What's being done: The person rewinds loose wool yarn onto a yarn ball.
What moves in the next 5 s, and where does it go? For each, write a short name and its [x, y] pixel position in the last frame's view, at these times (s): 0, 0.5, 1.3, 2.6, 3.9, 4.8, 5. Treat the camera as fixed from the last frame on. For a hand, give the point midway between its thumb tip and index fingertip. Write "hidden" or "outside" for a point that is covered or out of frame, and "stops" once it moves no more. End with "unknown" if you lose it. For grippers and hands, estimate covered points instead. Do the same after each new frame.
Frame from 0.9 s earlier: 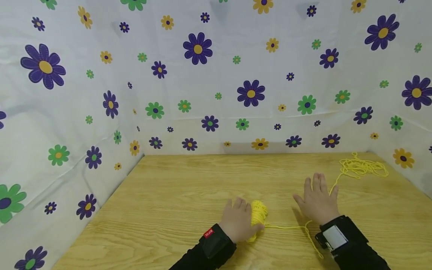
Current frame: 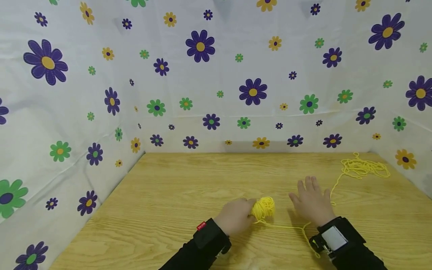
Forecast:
yellow yarn ball with loose strand: [262, 209] [250, 185] [245, 173] [241, 170] [250, 199] [243, 164] [242, 161]
left hand: [247, 206] [237, 183] [233, 173] [228, 168] [239, 190] [230, 160] [228, 157]
right hand: [283, 185] [254, 187] [232, 189] [231, 193] [244, 181] [232, 188] [232, 192]

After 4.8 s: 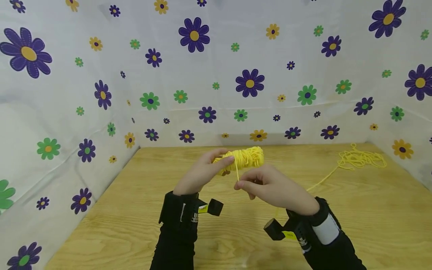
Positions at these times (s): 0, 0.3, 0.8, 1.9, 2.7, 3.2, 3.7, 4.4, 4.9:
yellow yarn ball with loose strand: [241, 159] [240, 156] [249, 173] [238, 179] [238, 163] [240, 158] [244, 176] [245, 191] [241, 181]
left hand: [227, 155] [225, 152] [232, 164] [230, 170] [225, 158] [224, 154] [228, 167] [233, 182] [230, 173]

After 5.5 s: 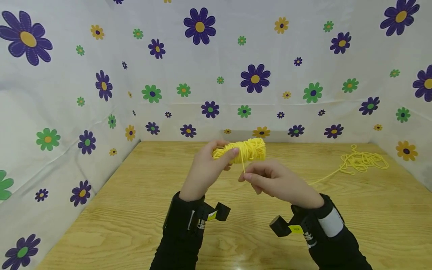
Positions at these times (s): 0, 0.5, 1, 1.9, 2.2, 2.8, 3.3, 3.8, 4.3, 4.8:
yellow yarn ball with loose strand: [242, 151] [246, 153] [251, 169] [254, 186] [250, 181] [245, 167] [240, 153] [243, 149] [252, 163] [252, 179]
left hand: [228, 147] [229, 148] [234, 161] [240, 175] [238, 172] [232, 159] [227, 149] [228, 146] [234, 155] [237, 169]
right hand: [236, 176] [236, 175] [245, 173] [251, 168] [252, 166] [251, 164] [246, 166] [242, 168] [246, 169] [246, 176]

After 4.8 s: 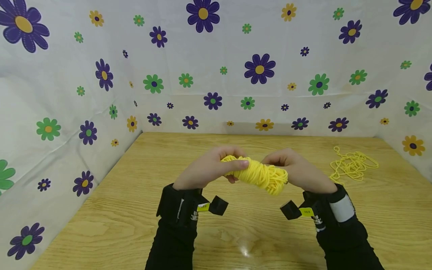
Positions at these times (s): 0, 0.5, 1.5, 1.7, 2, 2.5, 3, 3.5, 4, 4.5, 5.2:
yellow yarn ball with loose strand: [256, 173] [254, 180] [243, 155] [239, 148] [237, 138] [248, 143] [255, 175] [254, 184] [248, 168] [240, 154] [231, 129]
left hand: [240, 163] [240, 168] [229, 148] [225, 142] [222, 135] [230, 139] [238, 163] [241, 171] [235, 161] [226, 146] [214, 129]
right hand: [250, 170] [251, 169] [251, 163] [250, 164] [247, 169] [246, 169] [250, 172] [253, 169] [255, 161] [255, 158] [247, 167]

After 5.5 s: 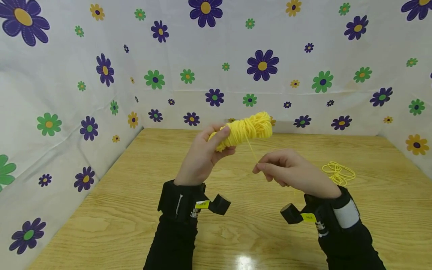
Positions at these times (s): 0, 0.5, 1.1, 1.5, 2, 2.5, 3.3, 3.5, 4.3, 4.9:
yellow yarn ball with loose strand: [242, 130] [256, 168] [252, 171] [243, 152] [233, 129] [241, 131] [254, 179] [252, 175] [244, 144] [240, 132]
left hand: [224, 131] [238, 157] [238, 161] [229, 145] [218, 128] [222, 131] [240, 166] [238, 164] [229, 140] [223, 130]
right hand: [249, 167] [254, 166] [256, 162] [255, 158] [251, 162] [247, 170] [256, 165] [256, 164] [250, 164] [246, 169]

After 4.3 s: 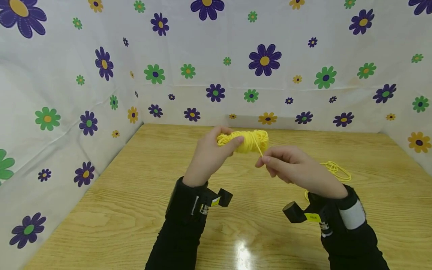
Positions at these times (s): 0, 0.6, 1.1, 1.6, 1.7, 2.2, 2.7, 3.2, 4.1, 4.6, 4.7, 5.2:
yellow yarn ball with loose strand: [245, 141] [241, 129] [251, 132] [259, 163] [259, 168] [256, 177] [248, 155] [246, 137] [255, 145] [258, 166] [258, 170] [257, 179]
left hand: [230, 136] [224, 127] [232, 130] [241, 152] [242, 157] [241, 164] [235, 147] [231, 133] [234, 139] [240, 154] [241, 157] [242, 165]
right hand: [252, 161] [248, 166] [245, 168] unknown

